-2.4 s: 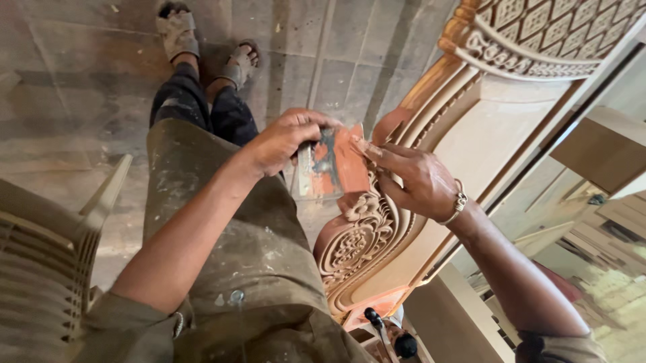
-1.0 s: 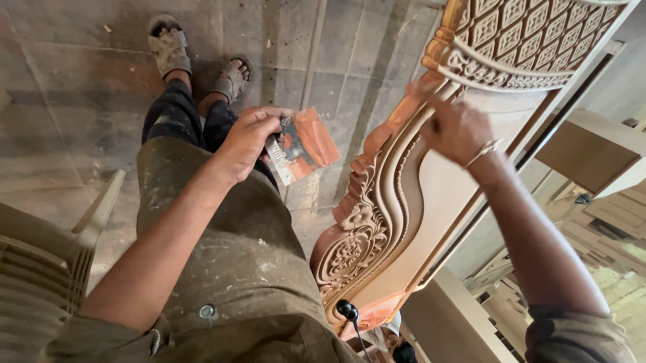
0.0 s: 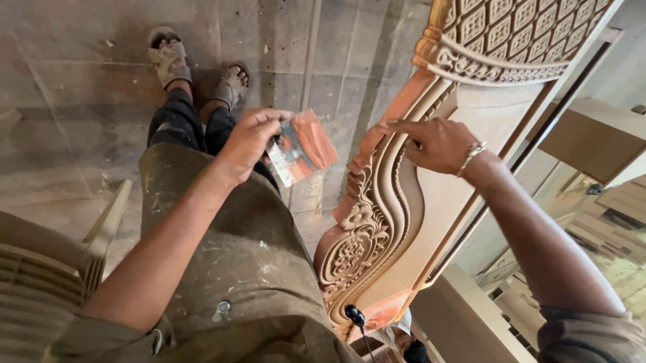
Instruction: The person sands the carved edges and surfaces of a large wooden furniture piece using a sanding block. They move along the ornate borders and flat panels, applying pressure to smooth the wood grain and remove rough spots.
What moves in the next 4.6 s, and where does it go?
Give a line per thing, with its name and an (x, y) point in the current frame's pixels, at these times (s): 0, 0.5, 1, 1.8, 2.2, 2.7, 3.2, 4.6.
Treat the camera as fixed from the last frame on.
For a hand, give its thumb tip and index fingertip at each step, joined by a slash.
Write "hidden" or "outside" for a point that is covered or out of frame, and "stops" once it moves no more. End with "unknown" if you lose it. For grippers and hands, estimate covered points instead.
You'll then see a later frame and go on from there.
metal scraper with orange putty: (301, 148) (303, 171) (294, 158) (311, 147) (296, 152) (299, 151) (327, 166) (333, 49)
left hand: (280, 123)/(294, 117) (296, 144)/(309, 139) (278, 131)/(298, 127) (294, 124)/(313, 116) (276, 128)/(294, 122) (277, 127)/(296, 120) (314, 142)/(330, 140) (305, 6)/(327, 5)
right hand: (407, 149)/(385, 128) (388, 179)/(357, 157) (450, 94)/(424, 78) (414, 130)/(404, 111) (461, 108)/(433, 87) (441, 107)/(425, 83) (423, 159)/(407, 122) outside

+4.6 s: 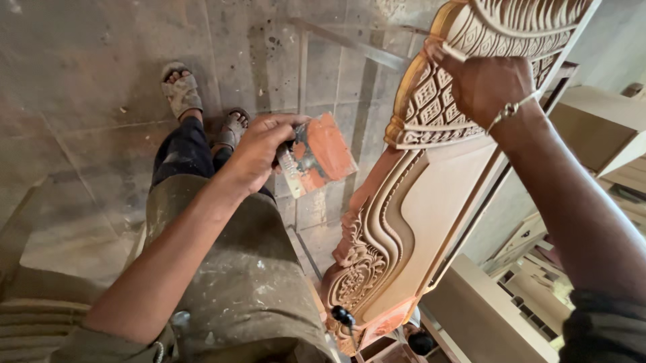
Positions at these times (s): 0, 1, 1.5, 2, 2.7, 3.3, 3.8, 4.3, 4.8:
metal scraper with orange putty: (316, 155) (302, 136) (372, 209) (361, 222) (342, 172) (327, 178) (330, 175) (318, 177) (320, 182)
left hand: (292, 129)/(308, 123) (280, 106)/(298, 103) (362, 170)/(385, 167) (350, 191)/(374, 188) (321, 153)/(334, 149) (305, 158)/(320, 154) (306, 153)/(317, 150) (297, 158)/(309, 153) (297, 161)/(307, 157)
right hand: (465, 72)/(442, 57) (452, 66)/(443, 51) (447, 255)/(434, 213) (425, 218)/(414, 181) (398, 230)/(392, 228) (427, 126)/(403, 117) (433, 131)/(411, 120) (428, 126)/(406, 118) (429, 136)/(407, 123)

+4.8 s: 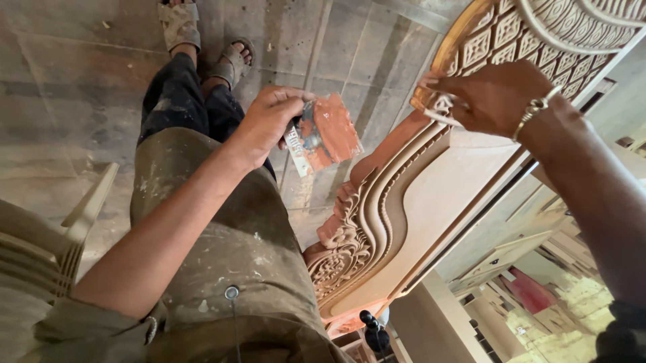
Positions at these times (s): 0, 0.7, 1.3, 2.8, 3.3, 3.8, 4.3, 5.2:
metal scraper with orange putty: (323, 135) (313, 138) (313, 140) (355, 152) (377, 151) (380, 83) (442, 66) (471, 58)
left hand: (301, 102)/(314, 101) (291, 107)/(305, 106) (293, 108)/(308, 109) (337, 127)/(357, 119) (388, 117)/(398, 116) (415, 52)/(401, 64) (480, 57)/(443, 66) (500, 67)/(453, 71)
right hand: (465, 104)/(439, 88) (422, 120)/(404, 91) (436, 120)/(429, 111) (420, 216)/(408, 197) (412, 132)/(414, 116) (401, 109)/(394, 112) (429, 95)/(402, 118) (412, 110)/(393, 117)

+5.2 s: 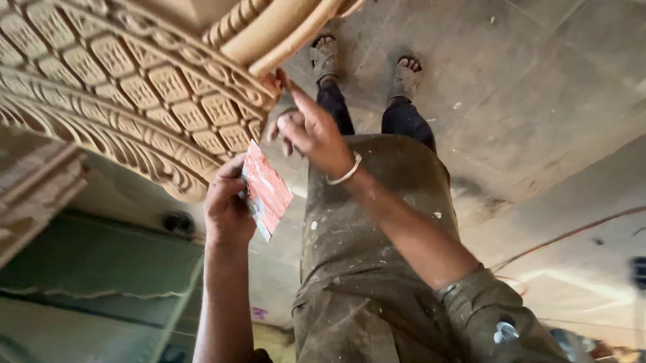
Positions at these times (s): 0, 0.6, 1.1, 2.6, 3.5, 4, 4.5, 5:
metal scraper with orange putty: (264, 191) (207, 164) (212, 164) (202, 144) (196, 133) (180, 127) (117, 114) (86, 119)
left hand: (236, 186)/(258, 158) (173, 145)/(201, 126) (198, 138)/(222, 126) (170, 128)/(200, 108) (168, 106)/(203, 95) (157, 87)/(193, 82) (97, 72)/(138, 64) (76, 89)/(116, 79)
right hand: (285, 125)/(287, 78) (265, 111)/(270, 73) (275, 192)/(257, 155) (265, 125)/(303, 81) (270, 135)/(294, 100) (267, 131)/(319, 94) (281, 105)/(289, 67) (218, 165)/(233, 99)

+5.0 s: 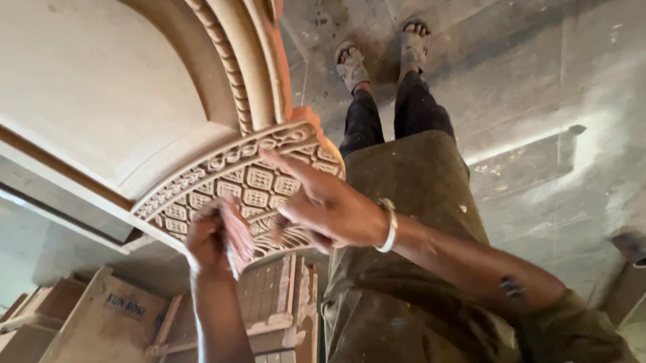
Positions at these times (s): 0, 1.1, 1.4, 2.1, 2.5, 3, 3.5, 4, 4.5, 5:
metal scraper with orange putty: (235, 237) (294, 210) (277, 205) (268, 193) (287, 216) (322, 225) (285, 199) (276, 190) (274, 190) (269, 189)
left hand: (220, 224)/(229, 201) (271, 205)/(286, 186) (254, 195)/(272, 175) (243, 184)/(258, 160) (265, 193)/(286, 183) (302, 203)/(320, 192) (260, 188)/(275, 169) (255, 183)/(271, 158) (251, 179)/(270, 157) (245, 177)/(263, 153)
right hand: (283, 203)/(266, 151) (349, 169)/(344, 123) (335, 184)/(335, 132) (349, 176)/(342, 134) (349, 218)/(340, 171) (376, 240)/(353, 216) (372, 215)/(368, 173) (351, 206)/(372, 155) (346, 199)/(367, 153) (350, 198)/(370, 149)

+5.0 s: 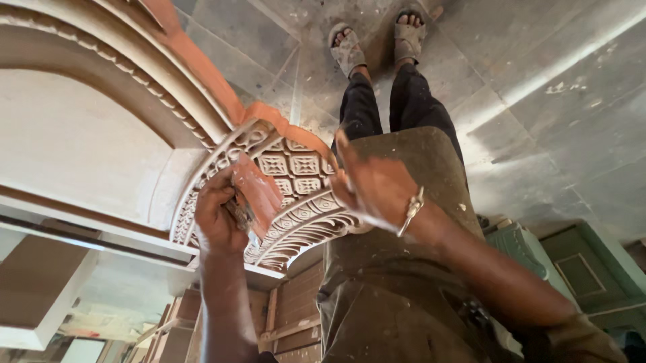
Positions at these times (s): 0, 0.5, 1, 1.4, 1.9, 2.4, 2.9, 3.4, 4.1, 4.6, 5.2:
metal scraper with orange putty: (254, 197) (256, 199) (269, 192) (344, 240) (381, 236) (371, 236) (310, 234) (298, 230) (288, 231) (262, 227) (265, 228)
left hand: (225, 192)/(238, 163) (228, 196)/(242, 167) (241, 189)/(252, 163) (325, 213)/(340, 207) (361, 216)/(379, 204) (355, 209)/(374, 203) (289, 217)/(310, 206) (277, 215)/(298, 198) (268, 213)/(283, 194) (244, 211)/(262, 192) (246, 212)/(268, 194)
right hand: (333, 186)/(340, 125) (314, 167)/(318, 113) (320, 210)/(348, 157) (401, 267)/(369, 220) (444, 279)/(410, 249) (410, 249)/(394, 215) (355, 207)/(345, 165) (358, 217)/(346, 176) (348, 210)/(348, 160) (317, 201)/(335, 143) (337, 182)/(352, 131)

